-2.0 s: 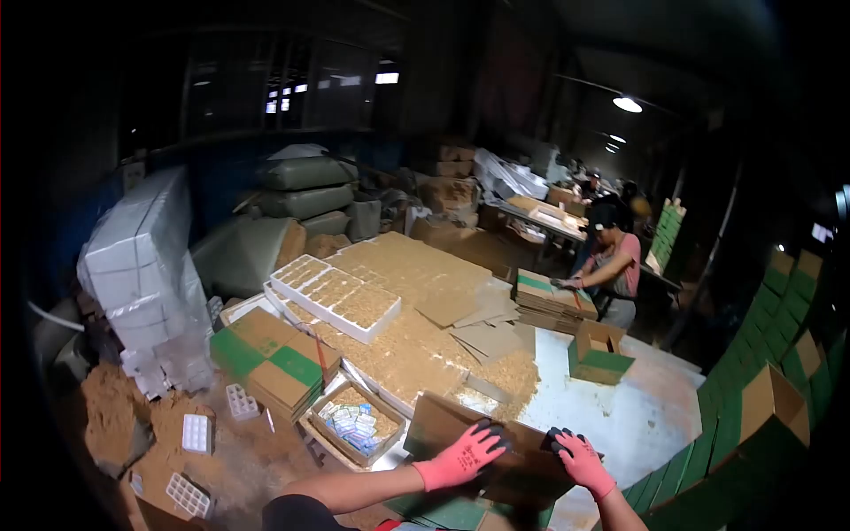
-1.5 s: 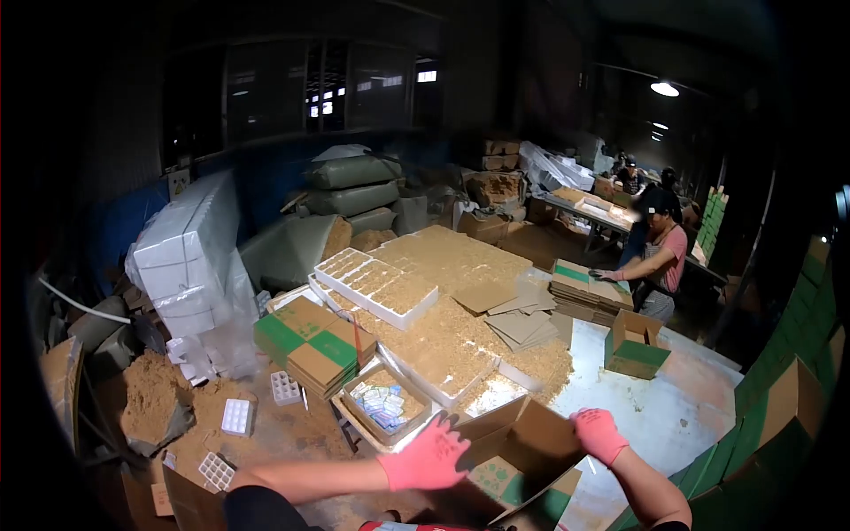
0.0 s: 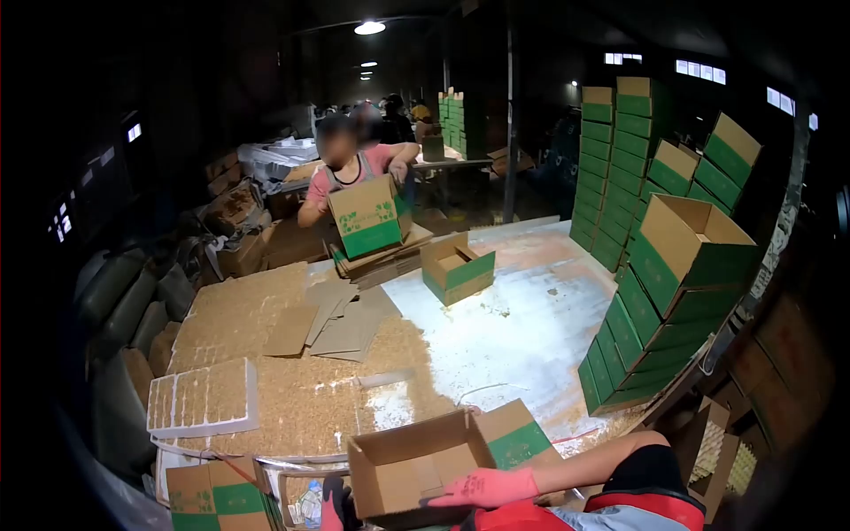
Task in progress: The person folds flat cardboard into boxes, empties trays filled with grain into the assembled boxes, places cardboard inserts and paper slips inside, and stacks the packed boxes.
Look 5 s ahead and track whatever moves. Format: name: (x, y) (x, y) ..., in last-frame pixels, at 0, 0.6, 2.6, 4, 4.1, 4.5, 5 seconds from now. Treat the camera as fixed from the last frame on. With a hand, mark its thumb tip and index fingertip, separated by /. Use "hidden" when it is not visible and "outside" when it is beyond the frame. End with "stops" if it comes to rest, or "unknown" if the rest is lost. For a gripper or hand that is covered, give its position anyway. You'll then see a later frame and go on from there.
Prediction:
green and brown cardboard box: (422, 471) (421, 463) (417, 450) (417, 450) (431, 452) (428, 449) (640, 194)
white foam tray of grain: (394, 348) (387, 350) (405, 446) hidden hidden hidden hidden
brown cardboard insert: (348, 335) (348, 335) (348, 336) (417, 458) (426, 460) (414, 452) hidden
left hand: (354, 494)/(350, 483) (368, 471)/(353, 455) (322, 496)/(313, 489) (364, 464)/(357, 436) (366, 464)/(359, 444) (380, 455)/(402, 450) (607, 232)/(628, 239)
right hand: (463, 495)/(429, 496) (394, 353)/(416, 346) (359, 362)/(366, 354) (496, 427)/(490, 417) (492, 435)/(488, 426) (463, 428)/(474, 405) (760, 268)/(753, 259)

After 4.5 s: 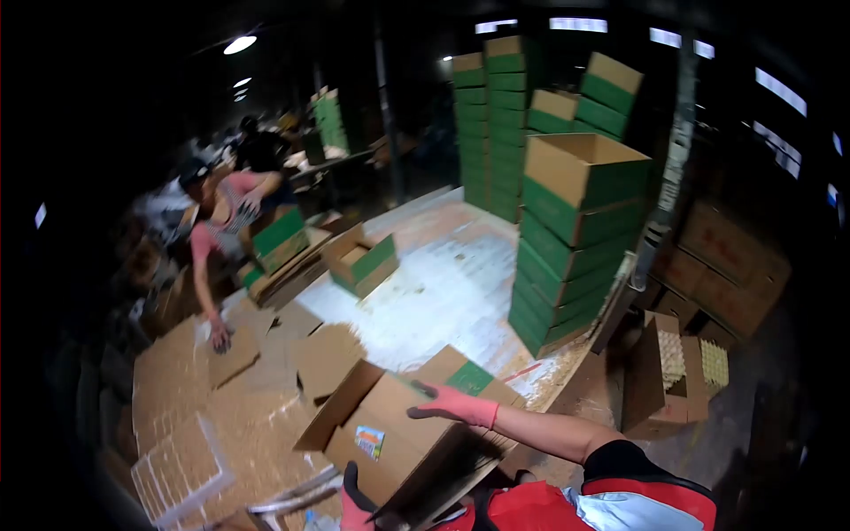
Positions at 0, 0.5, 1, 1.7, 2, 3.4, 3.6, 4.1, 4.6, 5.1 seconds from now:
green and brown cardboard box: (392, 438) (517, 139) (599, 141) (588, 142) stops
green and brown cardboard box: (465, 378) (465, 378) (465, 378) (420, 427) (405, 418) (391, 446) (382, 445) (353, 442) (383, 452) (402, 467)
brown cardboard insert: (379, 445) hidden hidden (569, 138) (569, 138) hidden hidden hidden hidden hidden
left hand: (350, 460)/(368, 447) (488, 179)/(511, 182) (580, 145)/(564, 152) (382, 496)/(349, 493) (396, 427)/(367, 407) (399, 447)/(395, 432) (362, 447)/(326, 426) (330, 478)/(309, 463) (346, 498)/(328, 489) (361, 494)/(341, 487)
right hand: (413, 405)/(416, 381) (659, 180)/(650, 175) (648, 195)/(647, 188) (497, 402)/(499, 386) (493, 388)/(484, 378) (401, 381)/(389, 373) (386, 377)/(377, 360) (406, 427)/(403, 403) (432, 470)/(405, 476) (306, 452)/(325, 451)

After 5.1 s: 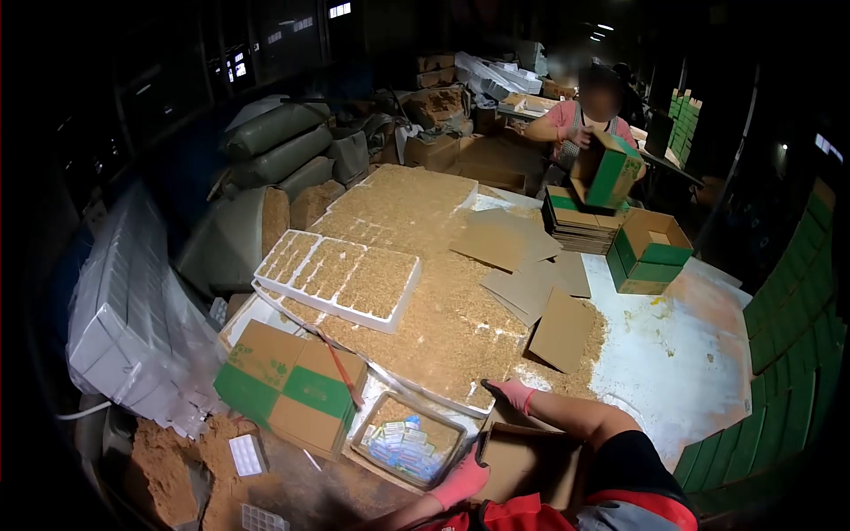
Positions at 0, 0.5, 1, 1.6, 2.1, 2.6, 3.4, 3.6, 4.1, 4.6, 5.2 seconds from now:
green and brown cardboard box: (529, 471) (544, 470) (561, 486) (557, 452) (576, 447) (582, 469) (584, 460) (706, 443) hidden hidden hidden
stack of green boxes: (770, 431) (770, 431) (770, 431) (770, 431) (770, 431) (770, 431) (770, 431) (770, 431) (789, 433) hidden (788, 449)
white foam tray of grain: (465, 365) (532, 361) (594, 474) (551, 454) (571, 451) hidden hidden hidden hidden hidden hidden
brown cardboard insert: (563, 331) (563, 331) (563, 331) (563, 331) (567, 338) (557, 460) hidden hidden hidden hidden hidden
left hand: (487, 464)/(478, 440) (496, 455)/(491, 432) (536, 428)/(537, 424) (536, 352)/(523, 355) (539, 329)/(537, 323) (512, 482)/(512, 478) (534, 441)/(535, 424) (651, 426)/(659, 412) unknown
right hand: (483, 382)/(495, 395) (572, 365)/(561, 356) (630, 447)/(611, 440) (579, 460)/(581, 457) (622, 468)/(626, 454) (607, 472)/(606, 450) (598, 458)/(616, 438) (783, 460)/(790, 443) unknown

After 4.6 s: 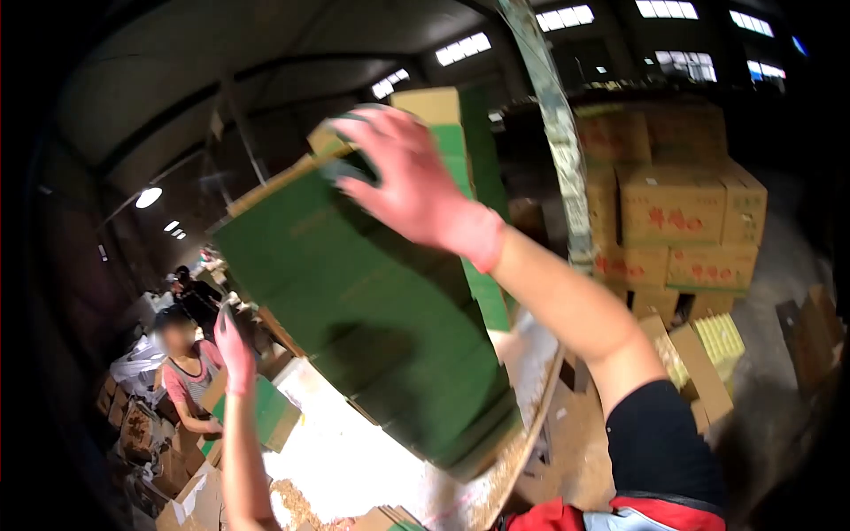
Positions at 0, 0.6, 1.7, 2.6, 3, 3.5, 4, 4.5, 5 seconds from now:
green and brown cardboard box: (372, 312) (428, 273) (506, 204) hidden hidden hidden hidden (318, 331) (318, 331)
green and brown cardboard box: (332, 232) (386, 191) (493, 151) (415, 179) stops
stack of green boxes: (405, 358) (463, 329) (519, 255) (445, 341) stops
left hand: (244, 317)/(253, 312) (449, 416)/(470, 411) (521, 333)/(535, 330) outside unknown
right hand: (347, 191)/(346, 135) (417, 163)/(431, 138) (544, 98)/(539, 103) (425, 478)/(408, 467) outside outside outside outside outside

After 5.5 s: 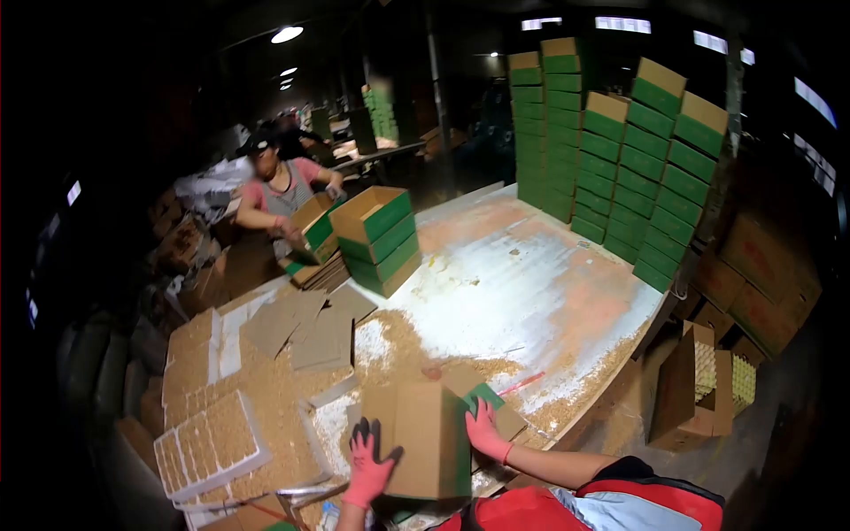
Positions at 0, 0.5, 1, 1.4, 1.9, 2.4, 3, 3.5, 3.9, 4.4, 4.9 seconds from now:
green and brown cardboard box: (418, 438) (409, 434) (407, 454) (409, 437) (411, 419) (452, 445) (388, 429) (390, 430) stops
white foam tray of grain: (236, 431) (236, 431) (236, 431) (228, 448) (287, 401) (429, 413) (392, 436) (392, 438) (392, 438) (392, 438) hidden
brown cardboard insert: (323, 340) (323, 340) (323, 340) (323, 340) (323, 340) (323, 340) (323, 340) (323, 340) (334, 339) (377, 419) (399, 428)
left hand: (397, 456)/(369, 429) (364, 477)/(365, 469) (392, 474)/(363, 462) (389, 476)/(367, 470) (395, 458)/(379, 455) (372, 443)/(367, 434) (340, 453)/(328, 445) (347, 453)/(331, 450) (337, 522)/(323, 525) (320, 530)/(313, 530) (361, 458)/(352, 441)
right hand: (459, 415)/(467, 398) (443, 469)/(416, 464) (330, 425)/(321, 413) (242, 437)/(245, 445) (317, 380)/(315, 384) (440, 359)/(434, 366) (396, 394)/(387, 387) (350, 384)/(342, 384) (351, 340)/(355, 339) (423, 428)/(417, 429) (433, 382)/(422, 374)

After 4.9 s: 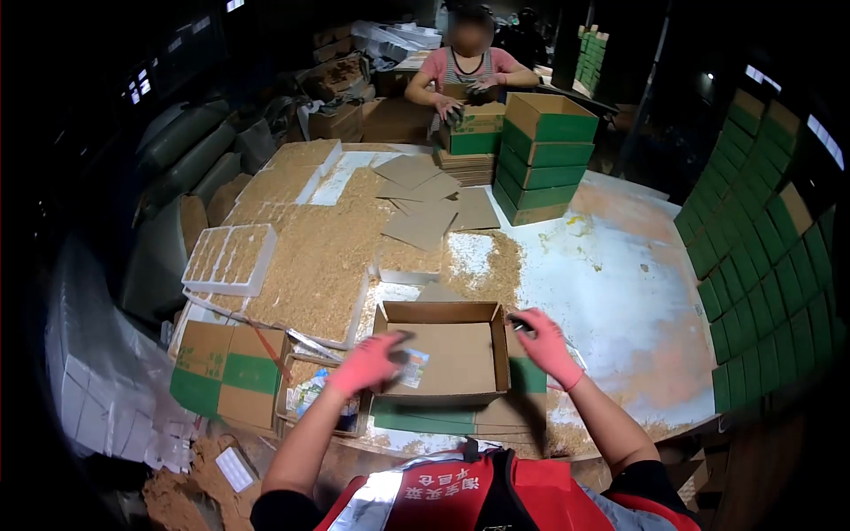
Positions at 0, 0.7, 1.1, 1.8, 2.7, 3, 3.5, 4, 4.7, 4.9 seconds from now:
green and brown cardboard box: (441, 352) (520, 355) (645, 399) stops
green and brown cardboard box: (478, 414) (478, 414) (478, 414) (489, 365) (505, 415) (497, 431) (425, 406) (443, 417) (473, 349) (466, 340)
brown cardboard insert: (449, 358) (497, 361) (648, 402) stops
colorful paper slip: (409, 368) (568, 404) (633, 410) stops
left hand: (392, 362)/(396, 340) (486, 358)/(495, 359) (616, 393)/(603, 390) (393, 354)/(374, 342) (481, 382)/(493, 360) (433, 407)/(445, 394) (453, 373)/(461, 349) (451, 408)/(449, 359) (385, 361)/(392, 356) (410, 349)/(406, 333)
right hand: (514, 339)/(509, 324) (593, 355)/(589, 343) (686, 407)/(695, 393) (565, 373)/(576, 363) (536, 343)/(540, 312) (520, 302)/(514, 290) (492, 363)/(495, 341) (501, 332)/(515, 314) (452, 415)/(450, 400) (471, 333)/(470, 311)

